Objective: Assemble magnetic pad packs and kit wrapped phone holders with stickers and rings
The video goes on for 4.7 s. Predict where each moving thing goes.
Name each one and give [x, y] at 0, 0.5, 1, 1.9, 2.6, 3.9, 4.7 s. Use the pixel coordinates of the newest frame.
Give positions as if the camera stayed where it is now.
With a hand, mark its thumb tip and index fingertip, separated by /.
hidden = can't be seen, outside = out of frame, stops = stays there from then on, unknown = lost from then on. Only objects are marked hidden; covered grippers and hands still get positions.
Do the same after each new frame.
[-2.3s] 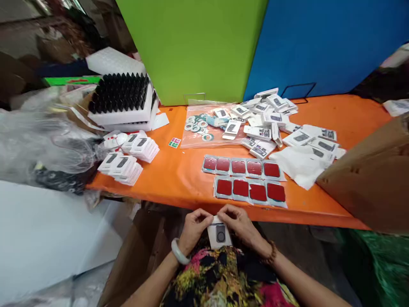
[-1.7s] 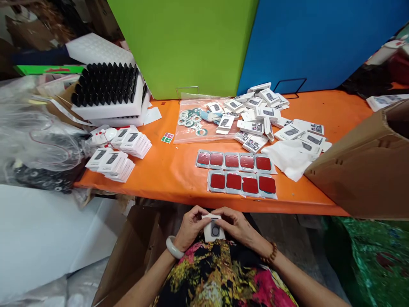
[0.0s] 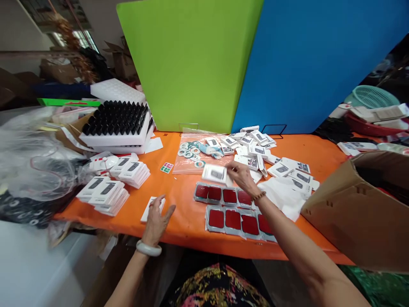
white phone holder box: [215, 174] [182, 253] [168, 249] [186, 259] [215, 281] [212, 279] [211, 279]
red pad in clear wrapper: [215, 194] [215, 194] [209, 195] [193, 215] [214, 251] hidden hidden
left hand: [172, 203]/[165, 196] [188, 251]/[193, 240] [173, 238]/[177, 234] [194, 250]/[199, 248] [218, 283]/[228, 265] [208, 265]/[211, 265] [207, 259]/[211, 264]
right hand: [229, 169]/[224, 170] [202, 200]/[199, 192] [197, 197]/[195, 186] [195, 211]/[196, 203] [214, 250]/[210, 243] [214, 268]/[214, 264] [218, 268]/[217, 260]

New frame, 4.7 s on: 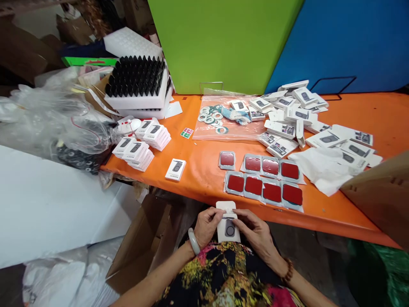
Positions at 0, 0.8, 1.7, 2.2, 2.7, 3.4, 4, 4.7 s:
white phone holder box: [228, 226] [230, 228] [229, 233] [218, 201] [177, 167] [175, 164] [172, 166] [172, 166]
white phone holder box: [282, 147] [282, 147] [282, 147] [282, 147] [282, 147] [276, 148] [285, 137] [202, 189]
left hand: [224, 212]/[227, 216] [228, 216]/[227, 216] [228, 222]/[226, 222] [225, 210]/[210, 184] [180, 170]/[171, 158] [180, 166]/[169, 154] [217, 179]/[209, 165] [205, 186]/[207, 183]
right hand: [234, 220]/[232, 214] [234, 216]/[232, 219] [229, 226]/[225, 222] [224, 197]/[222, 190] [248, 166]/[248, 161] [266, 143]/[284, 137] [278, 145]/[287, 134] [220, 175]/[218, 182]

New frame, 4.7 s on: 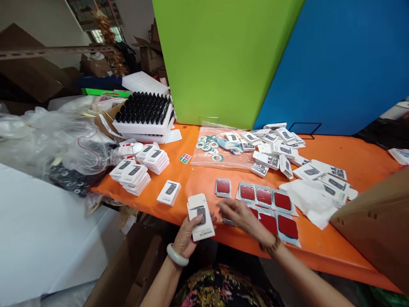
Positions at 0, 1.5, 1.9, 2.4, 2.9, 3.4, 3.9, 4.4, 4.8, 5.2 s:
white phone holder box: [201, 218] [223, 267] [231, 284] [225, 281] [227, 286] [227, 288] [226, 288] [224, 284] [208, 226] [171, 188]
red pad in clear wrapper: [223, 187] [224, 237] hidden hidden hidden hidden hidden hidden hidden hidden
left hand: [205, 215]/[206, 212] [211, 242]/[232, 252] [222, 260]/[241, 262] [222, 271]/[213, 254] [222, 263]/[220, 273] [224, 272]/[221, 269] [221, 261]/[218, 265] [219, 266]/[219, 263] [214, 229]/[202, 205] [174, 190]/[167, 175]
right hand: [219, 203]/[217, 211] [226, 236]/[225, 227] [227, 268]/[224, 267] [232, 268]/[234, 251] [228, 268]/[229, 276] [232, 273]/[229, 276] [227, 259]/[226, 267] [226, 268]/[221, 264] [226, 224]/[224, 207] [270, 166]/[270, 157]

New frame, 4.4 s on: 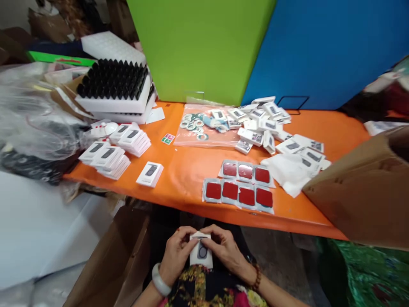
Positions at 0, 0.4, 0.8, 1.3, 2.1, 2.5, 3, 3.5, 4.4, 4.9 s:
white phone holder box: [201, 250] [187, 202] [150, 169] [148, 173] stops
white phone holder box: [250, 136] [250, 136] [250, 133] [255, 126] [186, 218] [186, 223] [199, 238] [207, 249] [204, 246] [203, 252]
red pad in clear wrapper: [213, 191] [213, 191] [213, 191] [213, 191] [211, 191] [206, 195] [203, 208] [208, 224] hidden hidden
left hand: [197, 236]/[199, 234] [193, 205]/[182, 184] [153, 171]/[144, 156] [169, 174]/[156, 161] [186, 206]/[192, 211] [174, 205]/[195, 219] [185, 215]/[211, 229] [196, 229]/[219, 236] [202, 258]/[200, 227] [199, 244]/[201, 243]
right hand: [203, 237]/[200, 234] [203, 199]/[202, 183] [252, 142]/[253, 132] [256, 137]/[253, 132] [211, 195]/[205, 181] [203, 189]/[203, 183] [202, 200]/[202, 192] [202, 220]/[202, 213] [207, 242]/[206, 227] [205, 249]/[203, 244]

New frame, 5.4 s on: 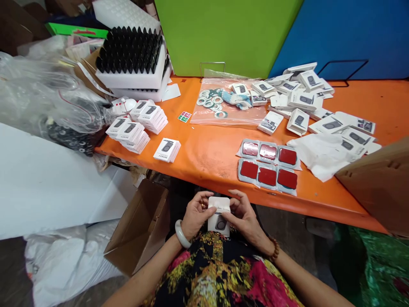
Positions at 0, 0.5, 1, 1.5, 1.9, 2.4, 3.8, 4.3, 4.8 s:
white phone holder box: [219, 218] [219, 222] [219, 226] [218, 222] [208, 183] [168, 146] [165, 149] stops
white phone holder box: [270, 123] [270, 123] [270, 123] [270, 123] [270, 123] [268, 118] [211, 192] [215, 203] [220, 214]
red pad in clear wrapper: [249, 170] [249, 170] [249, 170] [249, 170] [249, 170] [249, 170] [239, 172] [225, 173] [225, 193]
left hand: [217, 207]/[212, 194] [217, 211]/[215, 211] [218, 210]/[216, 214] [215, 213]/[213, 211] [211, 186]/[201, 165] [173, 146]/[165, 136] [215, 183]/[216, 185] [205, 181]/[224, 195] [212, 197]/[230, 204]
right hand: [224, 212]/[227, 196] [224, 213]/[222, 213] [220, 209]/[224, 214] [221, 212]/[218, 214] [219, 174]/[216, 171] [256, 125]/[268, 115] [242, 173]/[237, 161] [228, 168]/[230, 159] [223, 189]/[222, 182]

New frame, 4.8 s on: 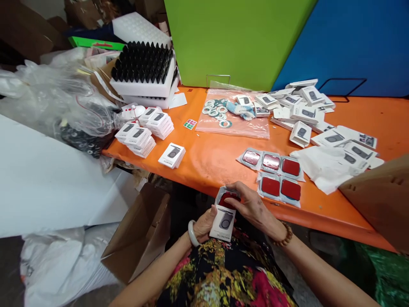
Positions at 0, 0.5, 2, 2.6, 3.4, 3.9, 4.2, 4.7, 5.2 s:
white phone holder box: [224, 223] [225, 230] [219, 229] [219, 231] [217, 232] [202, 187] [170, 149] [170, 147] [166, 148]
red pad in clear wrapper: [229, 200] [229, 209] hidden hidden hidden hidden hidden hidden hidden
left hand: [216, 204]/[233, 212] [221, 214]/[234, 213] [217, 213]/[217, 217] [216, 218]/[214, 219] [215, 224]/[214, 221] [207, 193]/[202, 172] [178, 154]/[168, 139] [176, 147]/[166, 136] unknown
right hand: [227, 197]/[226, 189] [225, 208]/[225, 200] [223, 215]/[226, 220] [220, 220]/[219, 220] [218, 225]/[216, 224] [219, 188]/[219, 178] [227, 191]/[226, 186] [278, 158]/[273, 157] [289, 131]/[303, 123]

